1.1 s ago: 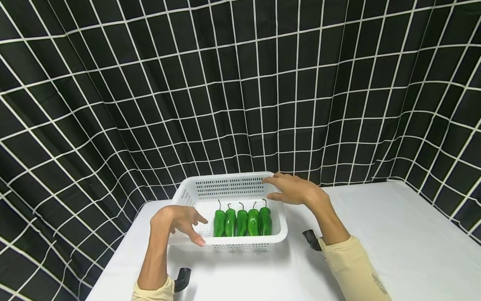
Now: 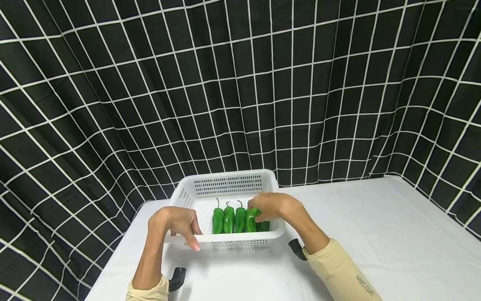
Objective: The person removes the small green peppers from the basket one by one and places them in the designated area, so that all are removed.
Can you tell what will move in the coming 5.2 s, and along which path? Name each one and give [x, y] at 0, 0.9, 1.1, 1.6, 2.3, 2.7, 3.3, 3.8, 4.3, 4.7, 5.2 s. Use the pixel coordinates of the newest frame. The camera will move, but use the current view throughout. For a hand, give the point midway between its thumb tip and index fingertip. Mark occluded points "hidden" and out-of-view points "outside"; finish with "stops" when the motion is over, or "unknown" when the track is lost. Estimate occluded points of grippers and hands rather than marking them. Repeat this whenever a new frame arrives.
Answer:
green pepper: [264, 224] [263, 225] [262, 225] [261, 225] [260, 221] [252, 206] [257, 188] [273, 173] [282, 169] [298, 183] [298, 207]
right hand: [259, 219] [269, 229] [270, 228] [269, 228] [263, 227] [258, 213] [264, 196] [275, 180] [286, 180] [299, 192] [297, 212]

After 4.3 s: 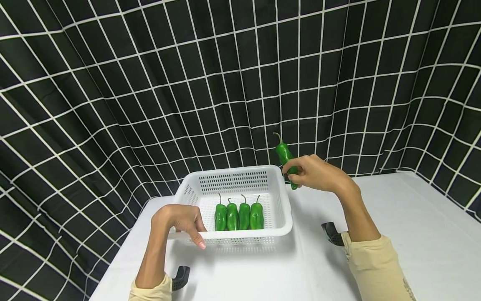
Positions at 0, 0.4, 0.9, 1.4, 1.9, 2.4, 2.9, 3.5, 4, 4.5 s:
green pepper: [289, 165] [306, 179] [305, 204] [303, 212] [301, 212] stops
right hand: [292, 177] [306, 189] [304, 209] [301, 215] [299, 216] [300, 216] [298, 212] [295, 197] [272, 196] [261, 215]

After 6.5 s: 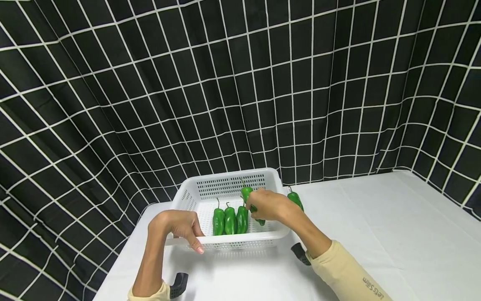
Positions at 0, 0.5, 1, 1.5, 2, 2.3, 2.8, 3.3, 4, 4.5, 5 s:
green pepper: [253, 205] [249, 194] [261, 183] [284, 185] [305, 190] [314, 198] [312, 202] [309, 206] [308, 208] stops
right hand: [255, 215] [253, 204] [262, 190] [284, 193] [305, 197] [313, 203] [313, 206] [313, 209] [310, 206] [310, 198] [310, 200]

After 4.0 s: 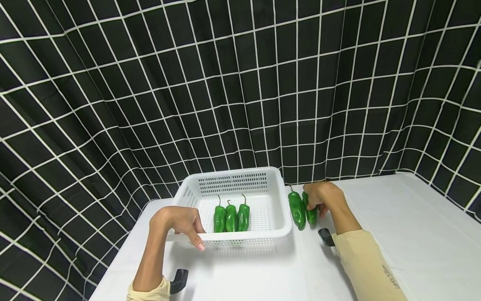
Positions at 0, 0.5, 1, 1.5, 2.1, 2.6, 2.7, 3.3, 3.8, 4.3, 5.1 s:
right hand: [312, 205] [312, 198] [312, 199] [313, 197] [299, 187] [274, 188] [269, 190] [244, 212] [244, 227] [245, 233] [249, 225]

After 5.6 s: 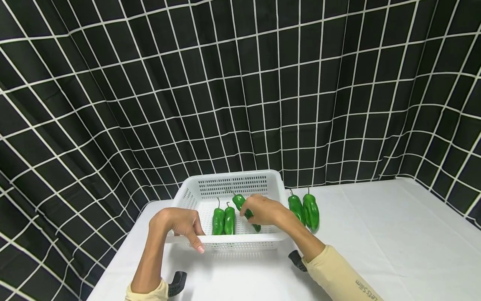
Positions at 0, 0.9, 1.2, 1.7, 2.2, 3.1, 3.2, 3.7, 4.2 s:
green pepper: [247, 211] [251, 200] [258, 192] [283, 172] [309, 178] [330, 204] [329, 206] [323, 208] [322, 211]
right hand: [250, 222] [261, 198] [269, 190] [292, 176] [316, 185] [338, 205] [337, 207] [330, 210] [331, 208]

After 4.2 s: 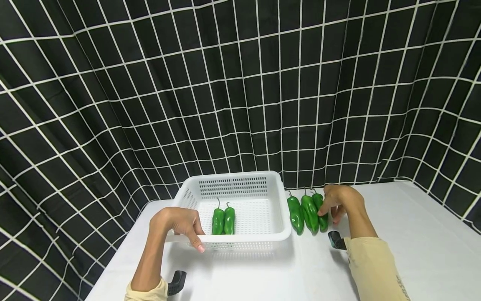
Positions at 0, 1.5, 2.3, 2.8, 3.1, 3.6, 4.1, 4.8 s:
green pepper: [229, 221] [229, 221] [235, 221] [234, 220] [235, 222] [243, 214] [241, 206] [248, 194]
right hand: [330, 209] [237, 211] [234, 230] [237, 231] [240, 233] [247, 225] [242, 216] [254, 199]

